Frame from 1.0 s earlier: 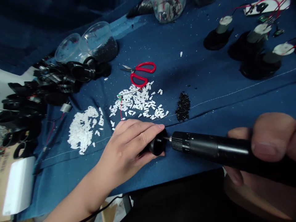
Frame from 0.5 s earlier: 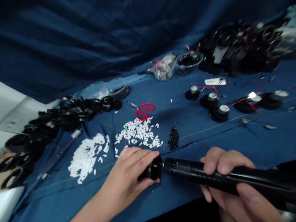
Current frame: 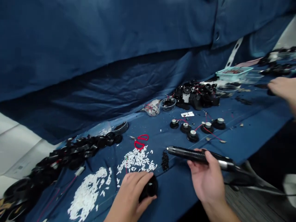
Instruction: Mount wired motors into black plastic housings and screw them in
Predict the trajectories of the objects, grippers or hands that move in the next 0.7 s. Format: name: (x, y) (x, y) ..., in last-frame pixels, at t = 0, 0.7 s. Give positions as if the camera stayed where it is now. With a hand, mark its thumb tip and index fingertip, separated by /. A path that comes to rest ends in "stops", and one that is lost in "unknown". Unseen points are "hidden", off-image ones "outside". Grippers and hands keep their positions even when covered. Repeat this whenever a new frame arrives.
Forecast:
black electric screwdriver: (201, 157) (185, 149)
black housing with mounted motor: (149, 187) (123, 180)
left hand: (152, 193)/(153, 174) (129, 182)/(125, 178)
right hand: (207, 151)/(202, 152) (196, 157)/(188, 155)

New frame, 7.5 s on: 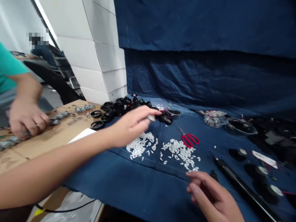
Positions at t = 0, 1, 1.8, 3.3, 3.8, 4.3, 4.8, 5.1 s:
silver motor with red wires: (152, 118) (192, 154) (189, 151) (176, 171) (174, 177) (174, 176) stops
left hand: (148, 120)/(158, 113) (151, 140)/(152, 141) (153, 137)/(150, 137) (168, 174)/(168, 175) (166, 177)/(167, 175) (165, 177)/(167, 175) (165, 180)/(164, 178) (167, 180)/(163, 176)
right hand: (189, 183)/(184, 174) (193, 153)/(191, 151) (191, 150)/(190, 149) (174, 175)/(174, 170) (172, 182)/(172, 173) (171, 181)/(171, 173) (167, 181)/(169, 176) (166, 182)/(170, 178)

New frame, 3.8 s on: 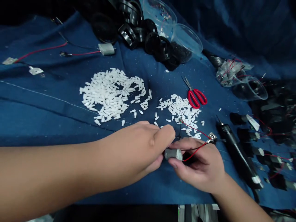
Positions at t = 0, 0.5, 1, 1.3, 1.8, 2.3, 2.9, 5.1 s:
left hand: (157, 153)/(163, 153) (156, 153)/(163, 154) (157, 156)/(158, 159) (160, 156)/(156, 158) (160, 153)/(159, 156) (159, 153)/(158, 156) (160, 153)/(158, 156) (170, 170)/(173, 165)
right hand: (168, 160)/(170, 148) (168, 163)/(170, 150) (163, 165)/(166, 155) (161, 167)/(166, 157) (162, 164)/(165, 154) (163, 171)/(165, 154) (161, 168)/(163, 155) unknown

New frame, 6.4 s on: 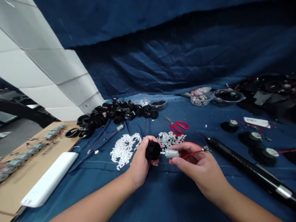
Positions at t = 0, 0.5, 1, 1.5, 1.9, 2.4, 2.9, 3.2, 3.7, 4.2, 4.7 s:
silver motor with red wires: (172, 154) (166, 158) (165, 160) (163, 166) (175, 153) hidden hidden hidden hidden hidden hidden
round black plastic housing: (153, 150) (156, 154) (156, 157) (155, 164) (164, 158) (183, 150) (192, 159) (188, 163) (189, 171) (147, 121) hidden
small white plastic shaft piece: (163, 153) hidden hidden hidden (163, 157) (182, 148) (190, 157) (186, 161) (187, 167) (145, 122) hidden
left hand: (149, 137)/(158, 143) (152, 145)/(160, 147) (148, 145)/(165, 146) (149, 146)/(168, 150) (184, 184)/(168, 134) (175, 163)/(188, 140) (192, 178)/(207, 142) (204, 192)/(203, 150) (202, 202)/(208, 158) (163, 144)/(162, 108) unknown
right hand: (171, 159)/(170, 149) (167, 166)/(168, 157) (166, 168)/(167, 161) (165, 174)/(165, 166) (175, 162)/(177, 145) (178, 158)/(179, 140) (187, 166)/(183, 158) (182, 168)/(182, 169) (172, 174)/(174, 167) (186, 158)/(186, 131) (249, 188)/(232, 156)

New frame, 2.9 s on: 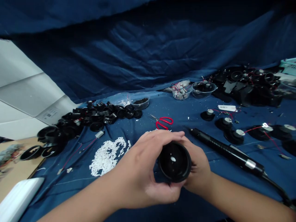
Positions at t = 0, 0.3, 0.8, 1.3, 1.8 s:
round black plastic housing: (174, 162) (171, 166) (173, 174) (110, 132) hidden
small white plastic shaft piece: (173, 159) (170, 163) (171, 169) (114, 131) hidden
left hand: (177, 180)/(187, 140) (189, 192)/(184, 149) (188, 205)/(189, 157) (141, 152)/(133, 111) unknown
right hand: (169, 171)/(166, 161) (165, 173)/(167, 172) (158, 180)/(159, 172) (169, 160)/(167, 130) (228, 183)/(210, 152)

